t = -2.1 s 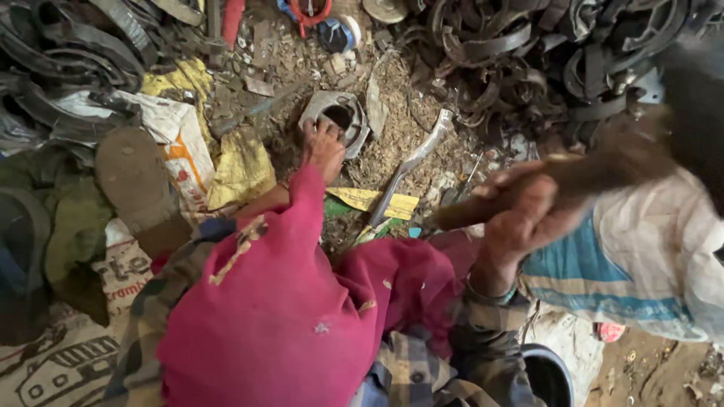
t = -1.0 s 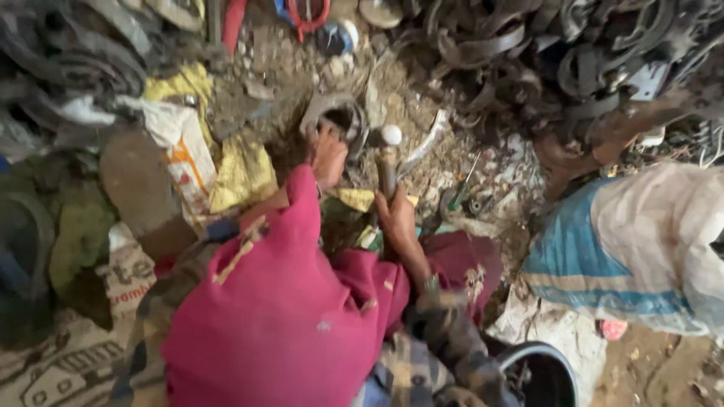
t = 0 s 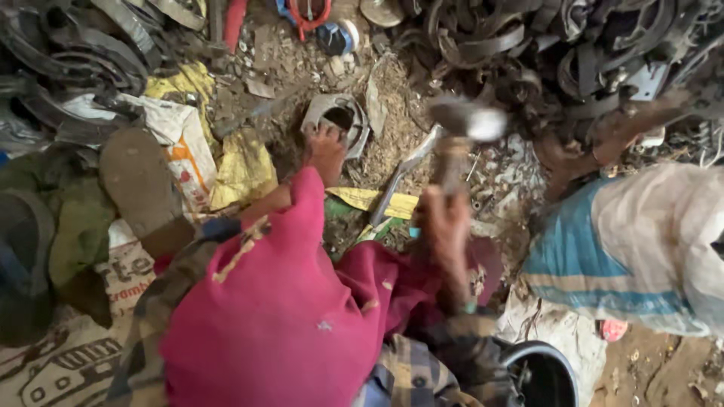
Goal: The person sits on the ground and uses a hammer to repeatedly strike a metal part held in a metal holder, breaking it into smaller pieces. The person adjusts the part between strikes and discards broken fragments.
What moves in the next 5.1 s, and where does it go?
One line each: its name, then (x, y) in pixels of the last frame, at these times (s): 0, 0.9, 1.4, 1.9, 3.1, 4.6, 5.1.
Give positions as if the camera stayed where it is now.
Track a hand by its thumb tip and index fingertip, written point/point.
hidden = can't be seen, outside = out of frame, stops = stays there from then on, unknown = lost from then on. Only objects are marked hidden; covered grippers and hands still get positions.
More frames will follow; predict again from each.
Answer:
hammer with wooden handle: (455, 153) (507, 150) (380, 182) (565, 198) (379, 179) (442, 196) (442, 196)
curved machete blade: (403, 167) (403, 167) (403, 167) (403, 167) (403, 167) (403, 167) (418, 159)
curved metal brake shoe: (328, 125) (329, 124) (330, 132) (329, 126) (332, 120) (365, 121) (350, 125)
left hand: (339, 150)/(341, 140) (339, 152)/(341, 138) (329, 149)/(332, 141) (339, 154)/(342, 143) (338, 141)/(342, 134) (366, 158)/(380, 130) (350, 145)/(358, 126)
right hand: (435, 191)/(434, 194) (462, 188)/(461, 183) (375, 206)/(386, 200) (483, 213)/(474, 196) (381, 205)/(389, 208) (387, 214)/(392, 201) (394, 212)/(412, 195)

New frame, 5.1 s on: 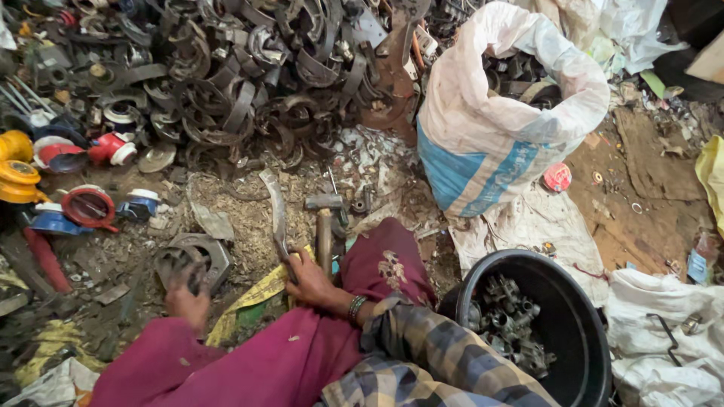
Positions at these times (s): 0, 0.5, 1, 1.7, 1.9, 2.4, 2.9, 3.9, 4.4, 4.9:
curved machete blade: (278, 224) (281, 229) (285, 232) (270, 188) (266, 202) (356, 156) (274, 136) (258, 240) (281, 166) (362, 139)
curved metal brake shoe: (187, 267) (175, 272) (183, 284) (201, 272) (199, 268) (210, 269) (210, 272) (210, 263) (209, 263) (215, 260)
left hand: (204, 278)/(194, 261) (184, 276)/(165, 273) (189, 297)/(168, 288) (188, 284)/(189, 283) (183, 278)/(190, 283) (199, 290)/(197, 273) (197, 279)/(199, 286) (201, 282)/(201, 279) stops
right hand: (288, 282)/(287, 257) (289, 279)/(294, 249) (290, 273)/(296, 251) (273, 274)/(277, 252) (272, 286)/(274, 268) (253, 258)/(252, 254) (255, 253)/(259, 247) (263, 284)/(269, 271) (245, 264)/(248, 256) (245, 214)/(244, 210)

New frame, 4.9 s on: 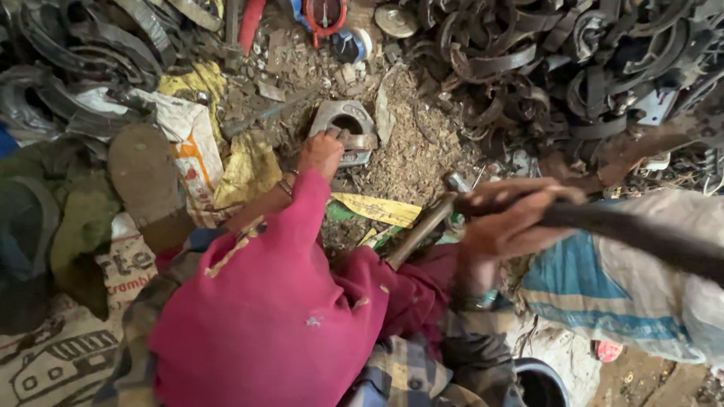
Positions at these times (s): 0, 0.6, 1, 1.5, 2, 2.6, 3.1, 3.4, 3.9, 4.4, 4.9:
curved machete blade: (617, 228) (622, 230) (464, 107) (384, 150) (534, 191) (578, 237) (627, 195) (390, 155) (540, 219) (635, 199) (495, 104)
left hand: (331, 146)/(333, 143) (338, 144)/(341, 137) (331, 141)/(333, 134) (330, 144)/(333, 140) (333, 146)/(338, 135) (333, 142)/(339, 129) (333, 144)/(339, 134) (332, 145)/(337, 135) (333, 142)/(339, 130) (333, 142)/(338, 130) (328, 143)/(327, 139)
right hand: (501, 187)/(503, 183) (502, 199)/(499, 194) (435, 184)/(441, 181) (390, 184)/(397, 177) (420, 187)/(427, 182) (433, 184)/(440, 177) (491, 195)/(486, 188) (391, 193)/(394, 195) (434, 186)/(442, 182) (500, 181)/(508, 175) (442, 192)/(445, 190)

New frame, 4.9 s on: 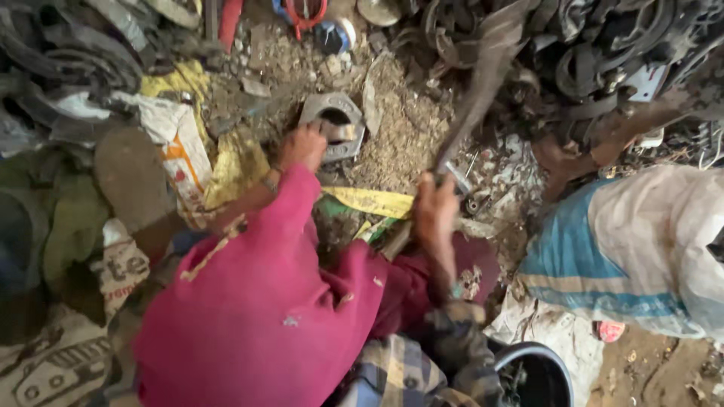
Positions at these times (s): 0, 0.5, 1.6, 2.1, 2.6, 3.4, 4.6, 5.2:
curved machete blade: (477, 96) (371, 148) (578, 224) (598, 163) (438, 95) (600, 161) (393, 164) (389, 171)
curved metal brake shoe: (338, 132) (336, 141) (346, 146) (348, 146) (346, 142) (347, 144) (320, 146) (321, 149)
left hand: (318, 144)/(317, 140) (316, 147)/(319, 134) (326, 159)/(329, 140) (326, 158)/(329, 142) (325, 161)/(328, 146) (327, 156)/(329, 143) (299, 158)/(299, 144) (284, 168)/(292, 140)
right hand: (431, 186)/(434, 184) (367, 197)/(377, 189) (437, 182)/(444, 177) (469, 182)/(478, 178) (409, 184)/(421, 180) (478, 180)/(476, 179) (375, 209)/(377, 210) (371, 209)/(375, 206)

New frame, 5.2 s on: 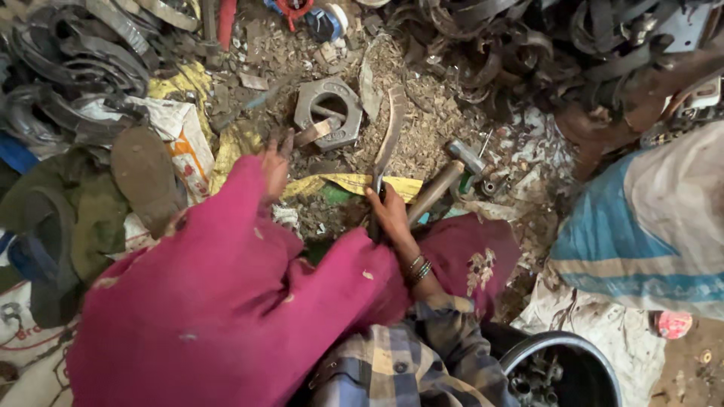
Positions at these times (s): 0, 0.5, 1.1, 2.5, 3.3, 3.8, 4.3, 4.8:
curved machete blade: (387, 149) (387, 151) (383, 144) (417, 93) (378, 126) (351, 135) (382, 152) (381, 153)
curved metal brake shoe: (313, 132) (319, 131) (313, 129) (333, 120) (332, 127) (327, 126) (317, 117) (320, 133)
left hand: (279, 155)/(285, 126) (286, 155)/(269, 153) (300, 154)/(294, 119) (314, 129)/(314, 127) (309, 136)/(314, 120) (311, 139)/(312, 126) (310, 136)/(314, 119) (315, 121)/(315, 93)
right hand: (369, 190)/(376, 187) (375, 194)/(382, 188) (358, 199)/(375, 188) (371, 178)/(381, 174) (367, 176)/(380, 167) (360, 185)/(371, 178) (368, 193)/(374, 195) (368, 194)/(376, 196)

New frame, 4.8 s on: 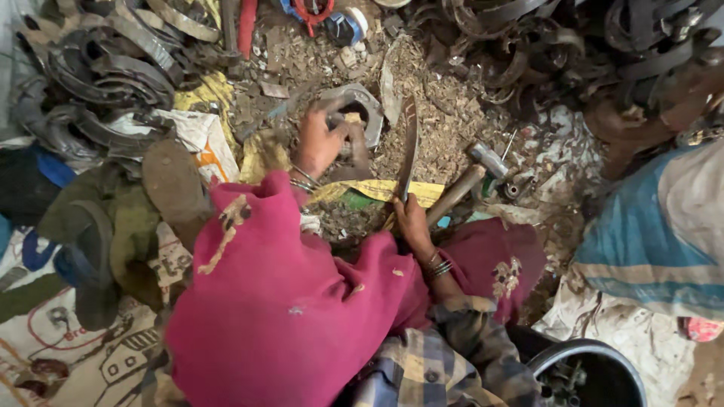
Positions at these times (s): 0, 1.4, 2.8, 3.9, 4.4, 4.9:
curved machete blade: (408, 158) (408, 162) (435, 145) (634, 165) (497, 91) (441, 127)
curved metal brake shoe: (353, 141) (376, 140) (374, 138) (369, 139) stops
left hand: (349, 130)/(350, 102) (373, 149)/(371, 129) (367, 136)/(361, 134) (362, 135)/(354, 134) (365, 138)/(359, 137) (361, 134)/(353, 133)
right hand: (395, 199)/(402, 201) (396, 202)/(405, 203) (407, 209)/(418, 200) (471, 199)/(480, 191) (443, 194)/(449, 187) (423, 195)/(432, 189)

